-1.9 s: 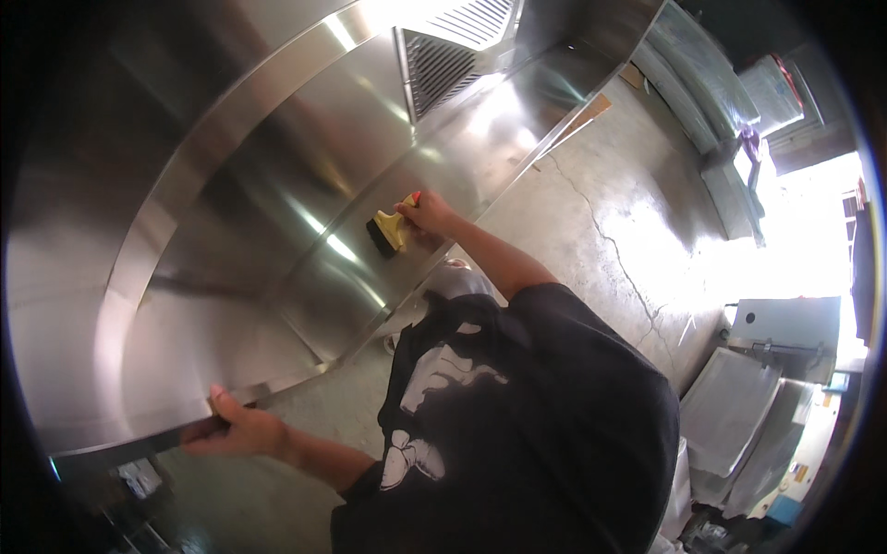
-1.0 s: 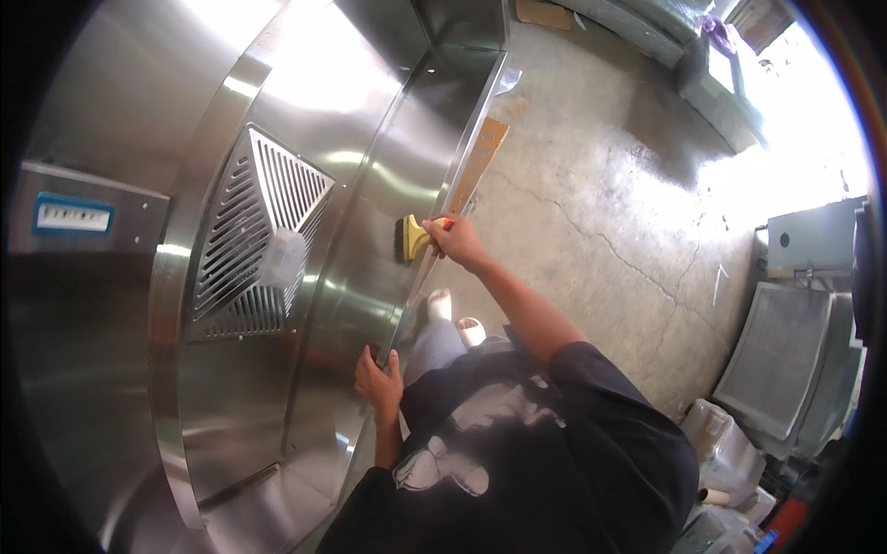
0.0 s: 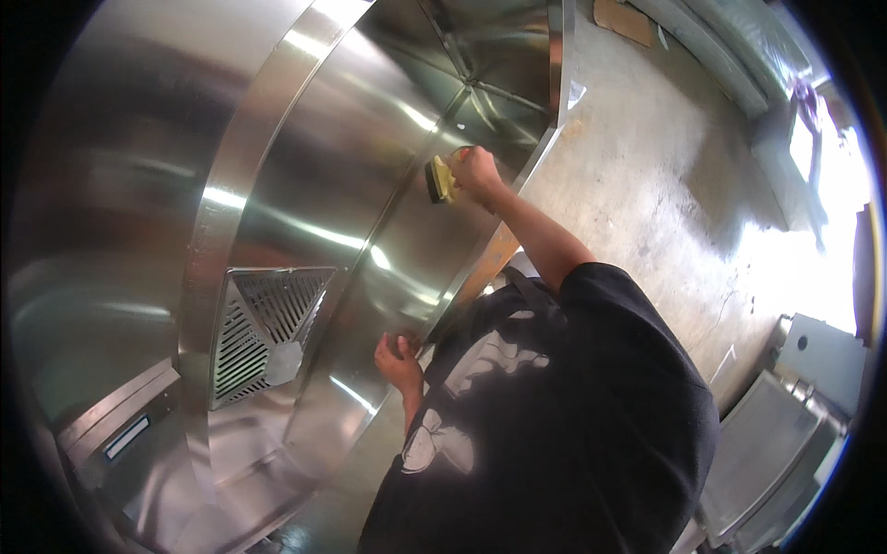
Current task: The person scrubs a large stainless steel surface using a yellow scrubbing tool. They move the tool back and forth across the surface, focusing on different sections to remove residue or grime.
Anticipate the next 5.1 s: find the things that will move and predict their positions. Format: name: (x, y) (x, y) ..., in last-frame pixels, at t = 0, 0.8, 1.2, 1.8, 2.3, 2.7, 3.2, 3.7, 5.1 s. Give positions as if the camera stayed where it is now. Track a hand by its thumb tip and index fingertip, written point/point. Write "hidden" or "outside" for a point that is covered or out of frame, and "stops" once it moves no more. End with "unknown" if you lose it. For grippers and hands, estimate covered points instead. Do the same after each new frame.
yellow brush with black bristles: (443, 177) (438, 198) (443, 219) (310, 390) (331, 345) (344, 316) (409, 228) (378, 251) (463, 142)
left hand: (402, 338)/(384, 335) (402, 320)/(399, 322) (414, 379)/(399, 393) (459, 425)/(458, 424) (439, 439)/(439, 434) (405, 422)/(404, 418) (431, 401)/(434, 395) (401, 405)/(396, 411) (427, 301)/(411, 306)
right hand: (445, 157)/(456, 170) (436, 178)/(447, 183) (440, 192)/(446, 202) (309, 379)/(312, 376) (334, 339)/(333, 333) (350, 306)/(352, 300) (412, 211)/(416, 211) (388, 236)/(387, 237) (474, 135)/(477, 134)

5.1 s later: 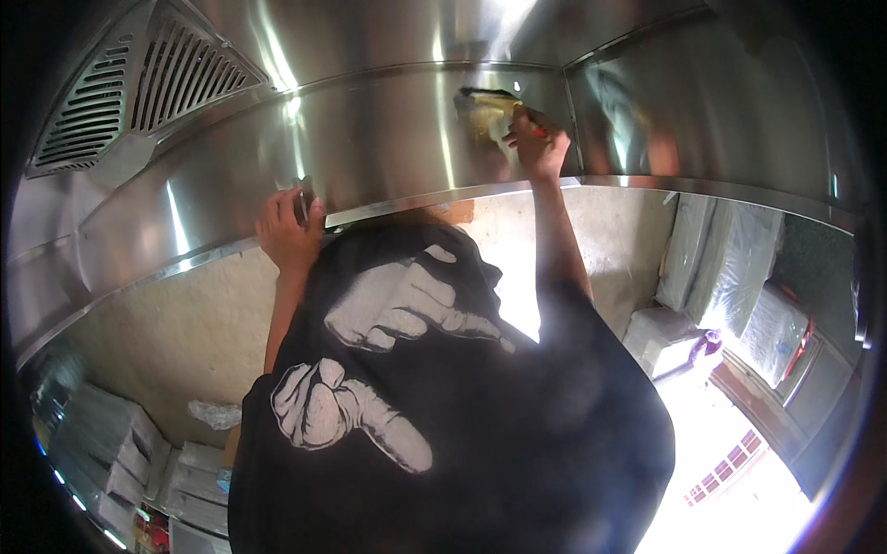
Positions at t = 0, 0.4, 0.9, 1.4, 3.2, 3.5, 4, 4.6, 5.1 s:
yellow brush with black bristles: (498, 104) (520, 101) (552, 95) (553, 84) (554, 105) (545, 81) (291, 148) (421, 105) (178, 215)
left hand: (316, 201)/(296, 190) (312, 201)/(297, 192) (308, 200)/(294, 191) (306, 199)/(294, 193) (303, 206)/(297, 201) (305, 201)/(299, 197) (302, 206)/(295, 210) (296, 220)/(285, 219) (292, 234)/(285, 226)
right hand: (515, 112)/(515, 112) (536, 105)/(538, 106) (560, 106)/(562, 107) (564, 95)/(563, 94) (570, 92)/(561, 122) (564, 88)/(556, 103) (310, 135)/(313, 136) (447, 93)/(442, 96) (177, 209)/(183, 207)

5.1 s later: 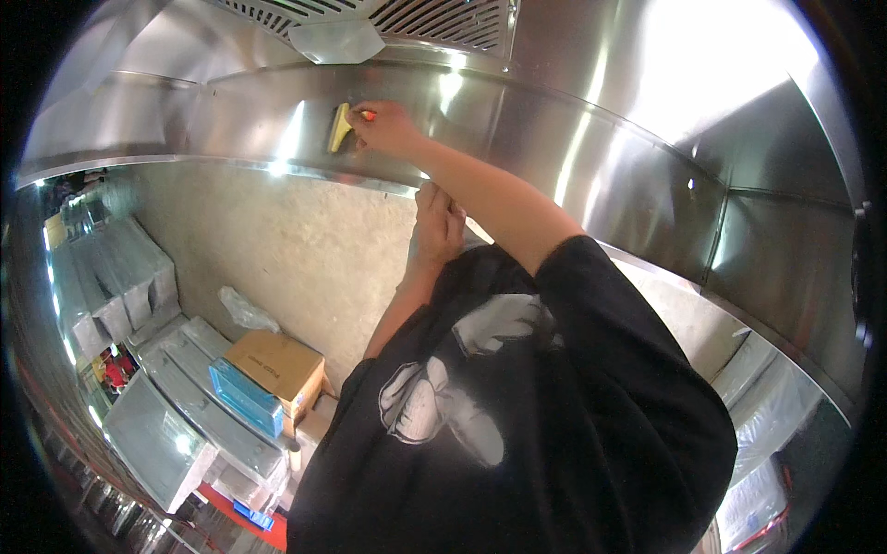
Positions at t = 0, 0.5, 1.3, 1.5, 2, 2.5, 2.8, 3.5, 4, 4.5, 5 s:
yellow brush with black bristles: (344, 126) (451, 165) (592, 200) (635, 197) (556, 198) (636, 213) (663, 217) (687, 242) (678, 233) (670, 201) (651, 184)
right hand: (348, 120)/(351, 121) (465, 148)/(464, 149) (615, 191)/(611, 190) (651, 186)/(649, 187) (583, 190)/(577, 191) (660, 210)/(655, 207) (684, 212)/(679, 210) (699, 243)/(695, 236) (695, 234)/(691, 227) (686, 199)/(681, 197) (674, 184)/(667, 184)

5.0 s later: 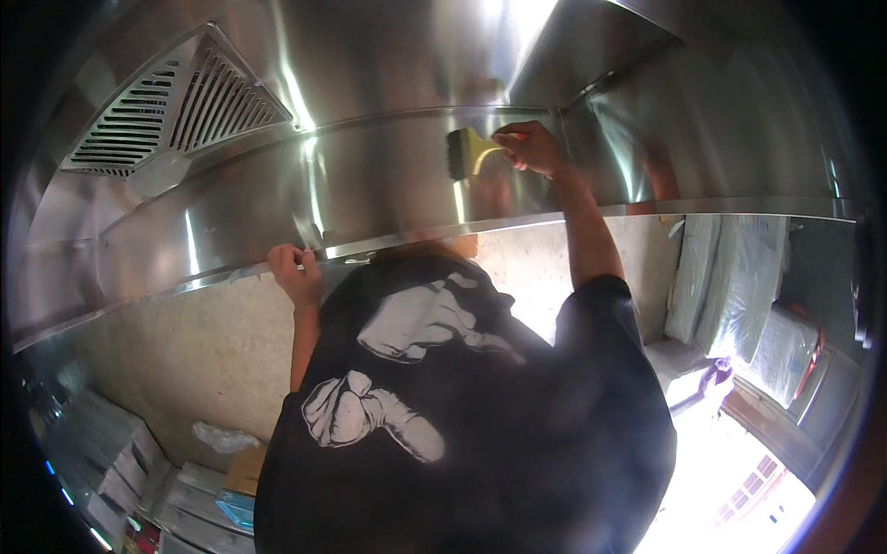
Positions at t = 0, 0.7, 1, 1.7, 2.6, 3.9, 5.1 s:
yellow brush with black bristles: (474, 150) (455, 143) (493, 134) (489, 150) (555, 162) (532, 154) (537, 141)
right hand: (494, 137)/(491, 141) (477, 136)/(476, 138) (511, 131)/(507, 131) (517, 146)/(513, 146) (580, 162)/(576, 163) (551, 166)/(547, 168) (555, 146)/(552, 146)

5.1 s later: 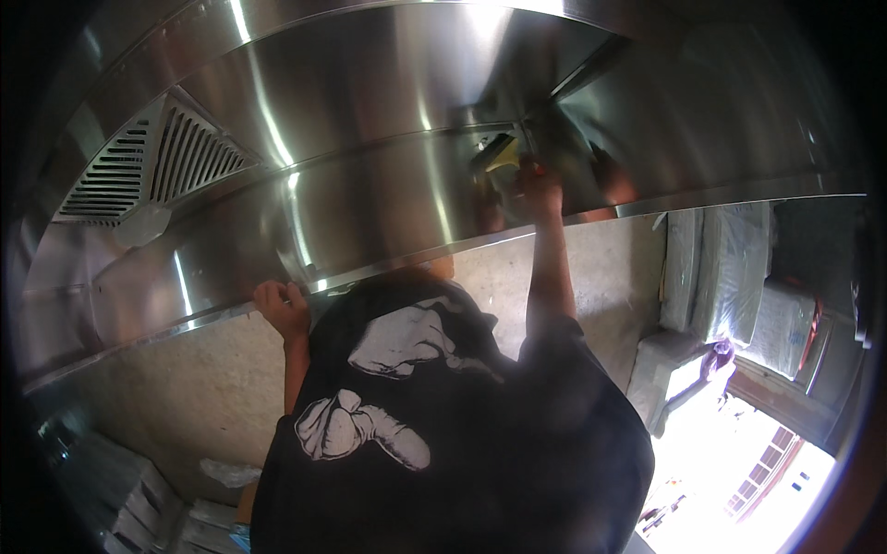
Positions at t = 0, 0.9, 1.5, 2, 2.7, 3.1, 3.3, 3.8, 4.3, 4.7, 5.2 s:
yellow brush with black bristles: (503, 157) (514, 143) (488, 163) (500, 143) (520, 154) (497, 149) (511, 148) (521, 144) (497, 148) (492, 155) (495, 160)
right hand: (521, 160)/(518, 160) (531, 131)/(534, 143) (508, 148)/(514, 167) (530, 135)/(525, 147) (546, 147)/(541, 159) (527, 141)/(521, 155) (540, 146)/(534, 157) (527, 139)/(532, 137) (505, 164)/(504, 152) (496, 165)/(499, 156) (509, 160)/(511, 156)

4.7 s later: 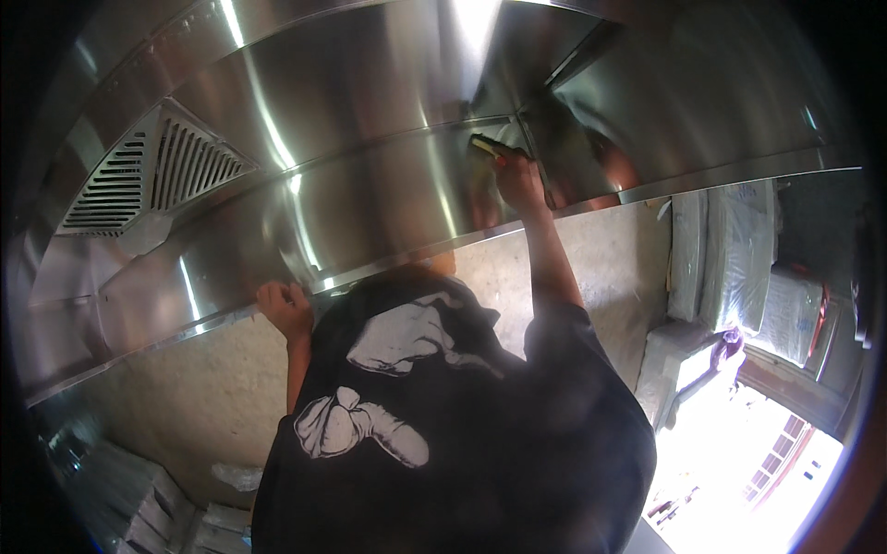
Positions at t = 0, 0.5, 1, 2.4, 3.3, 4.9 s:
yellow brush with black bristles: (489, 148) (492, 153) (497, 147) (514, 160) (532, 141) (506, 144)
left hand: (292, 285)/(288, 293) (292, 285)/(288, 295) (292, 285)/(288, 294) (293, 286)/(289, 296) (311, 283)/(306, 289) (293, 289)/(289, 299)
right hand: (494, 158)/(496, 149) (506, 153)/(508, 148) (509, 133)/(514, 148) (535, 154)/(536, 165) (514, 133)/(517, 138) (525, 137)/(524, 154)

